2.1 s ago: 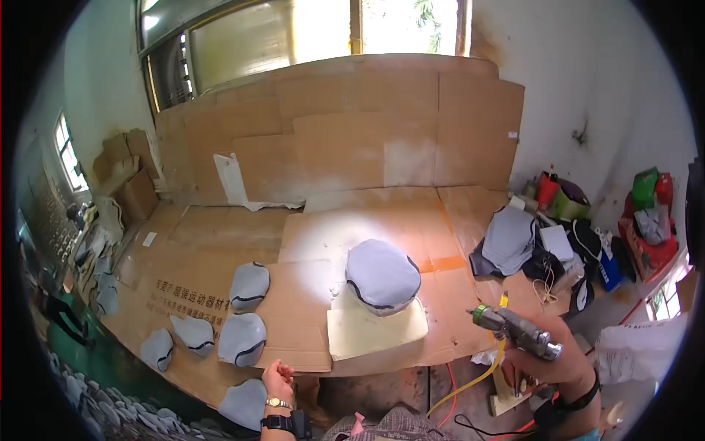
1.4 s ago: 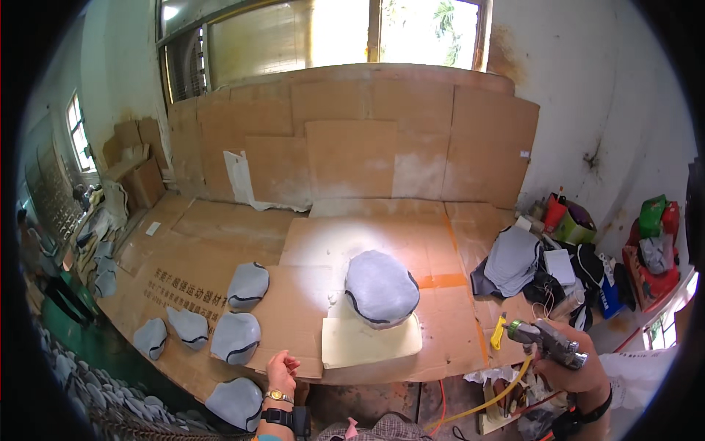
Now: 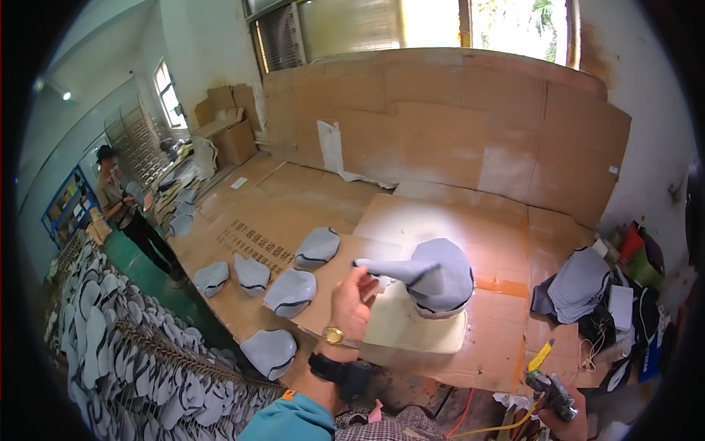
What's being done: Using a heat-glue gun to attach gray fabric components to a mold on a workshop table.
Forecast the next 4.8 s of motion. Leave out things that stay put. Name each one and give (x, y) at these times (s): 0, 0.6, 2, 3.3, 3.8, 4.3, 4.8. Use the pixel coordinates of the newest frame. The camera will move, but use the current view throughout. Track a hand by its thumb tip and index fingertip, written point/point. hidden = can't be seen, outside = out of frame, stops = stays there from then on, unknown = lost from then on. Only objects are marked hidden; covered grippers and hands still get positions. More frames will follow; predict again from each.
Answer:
metal glue spray gun with green nozzle: (553, 395) (532, 391) (446, 336) (571, 409) outside (398, 401) (484, 403)
gray fabric piece with black trim: (399, 270) (331, 323) stops
left hand: (363, 269)/(363, 273) (361, 330)/(365, 333) (283, 319)/(286, 321) (335, 301)/(335, 302) (326, 313)/(328, 311) (307, 312)/(309, 311) (304, 309)/(306, 309)
right hand: (542, 412)/(545, 400) (525, 406)/(531, 383) (440, 359)/(445, 319) (557, 427)/(577, 392) outside/(499, 424) (384, 425)/(397, 380) (475, 417)/(483, 380)

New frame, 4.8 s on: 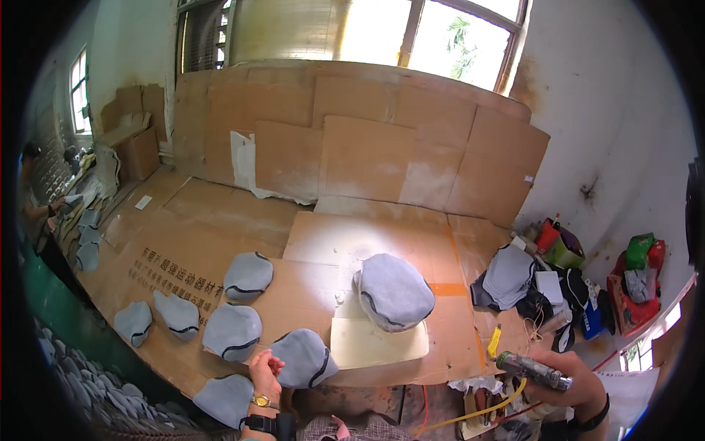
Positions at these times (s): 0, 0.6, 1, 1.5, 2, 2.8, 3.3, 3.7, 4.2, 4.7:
metal glue spray gun with green nozzle: (533, 372) (558, 354) (559, 345) (564, 332) (552, 325) (470, 335) (428, 371) (412, 386) (447, 405) (472, 356)
gray fabric piece with black trim: (395, 290) (395, 290) (395, 290) (395, 290) (397, 289) (361, 320) (223, 371) (156, 345) (171, 359) (172, 360)
left hand: (268, 352)/(269, 352) (312, 326)/(311, 322) (358, 326)/(357, 322) (372, 318)/(368, 319) (377, 310)/(375, 313) (305, 311)/(308, 314) (175, 372)/(177, 374) (143, 355)/(146, 358) (184, 373)/(190, 375) (177, 395)/(182, 392)
right hand: (531, 383)/(525, 358) (555, 374)/(550, 347) (555, 363)/(553, 335) (560, 353)/(558, 327) (547, 347)/(545, 319) (471, 350)/(464, 334) (431, 384)/(419, 369) (410, 401)/(402, 377) (440, 420)/(442, 391) (464, 375)/(466, 341)

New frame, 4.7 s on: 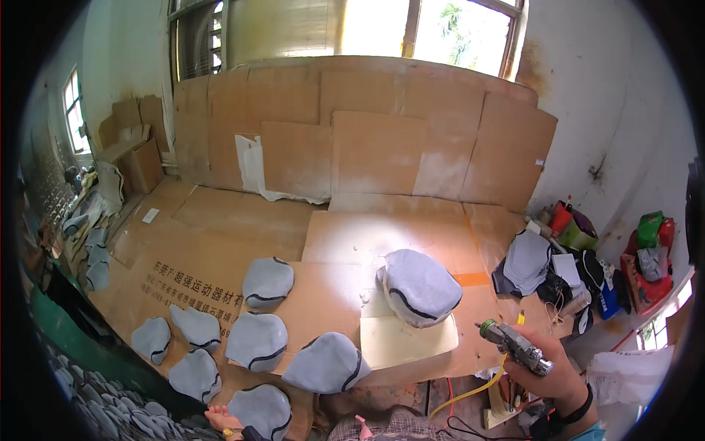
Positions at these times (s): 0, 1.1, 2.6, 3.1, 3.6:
metal glue spray gun with green nozzle: (515, 346) (585, 334) (561, 312) (578, 296) (590, 299)
left hand: (204, 411)/(209, 407) (261, 335)/(257, 333) (247, 358)/(247, 355) (291, 344)/(289, 341) (343, 328)/(341, 325)
right hand: (509, 366)/(509, 332) (584, 347)/(584, 323) (555, 332)/(553, 300) (581, 315)/(573, 289) (591, 317)/(585, 294)

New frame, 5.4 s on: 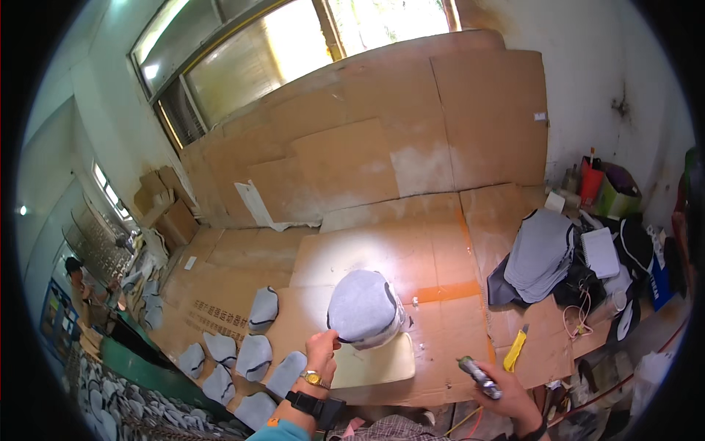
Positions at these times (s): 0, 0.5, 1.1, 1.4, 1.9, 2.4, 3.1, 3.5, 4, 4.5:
metal glue spray gun with green nozzle: (480, 377) (422, 377) (474, 333) hidden hidden hidden hidden hidden (474, 338) (474, 338)
gray fabric piece with black trim: (361, 305) (378, 297) (243, 342) (187, 397) hidden outside (189, 306) (236, 317) stops
left hand: (336, 333)/(335, 336) (350, 291)/(349, 294) (201, 348)/(205, 347) (158, 405)/(161, 404) unknown
right hand: (475, 396)/(479, 369) (427, 381)/(424, 364) (459, 350)/(464, 327) (358, 374)/(351, 359) (262, 413)/(255, 404) (266, 428)/(265, 423) (299, 421)/(297, 422) (308, 408)/(306, 412) (323, 435)/(319, 430) (361, 424)/(356, 417)

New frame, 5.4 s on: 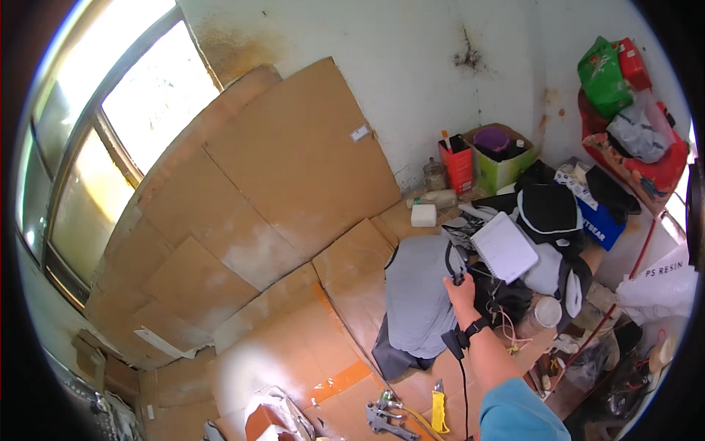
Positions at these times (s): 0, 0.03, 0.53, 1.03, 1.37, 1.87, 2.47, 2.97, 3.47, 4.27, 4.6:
bunch of gray fabric pieces with black trim: (422, 289) (421, 290) (416, 284) (416, 276) (397, 258) (393, 405) outside outside outside (270, 437) (262, 437)
left hand: outside/(219, 440) outside/(218, 438) (238, 427)/(230, 421) (262, 406)/(259, 403) (279, 368)/(270, 361) outside/(381, 402) outside outside outside outside outside
right hand: (446, 281)/(464, 276) (445, 280)/(464, 274) (435, 275)/(445, 267) (429, 272)/(437, 263) (422, 286)/(426, 271) (415, 391)/(393, 389) outside outside outside (293, 419)/(301, 413) outside/(263, 433)

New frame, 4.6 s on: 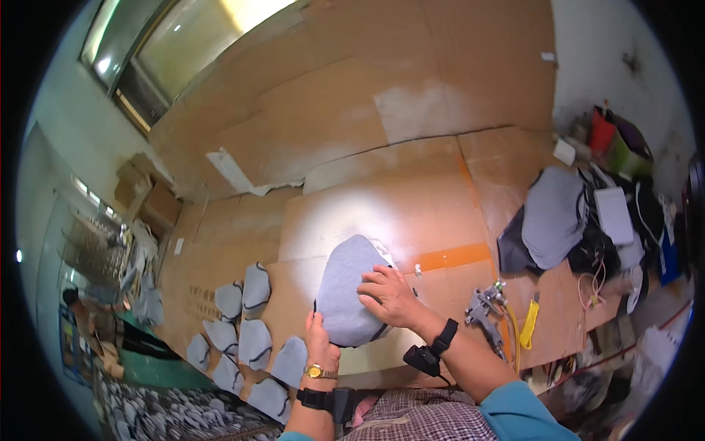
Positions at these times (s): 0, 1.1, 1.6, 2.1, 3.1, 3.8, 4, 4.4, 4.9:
metal glue spray gun with green nozzle: (485, 311) (520, 435) outside outside outside outside outside outside outside
left hand: (319, 314)/(320, 307) (286, 325)/(291, 319) (266, 352)/(270, 350) (261, 355)/(276, 361) (246, 358)/(255, 364) (248, 368)/(248, 365) (250, 367)/(249, 364) (256, 354)/(258, 352) (262, 370)/(263, 366)
right hand: (370, 301)/(366, 283) outside/(521, 420) outside outside outside outside outside outside outside

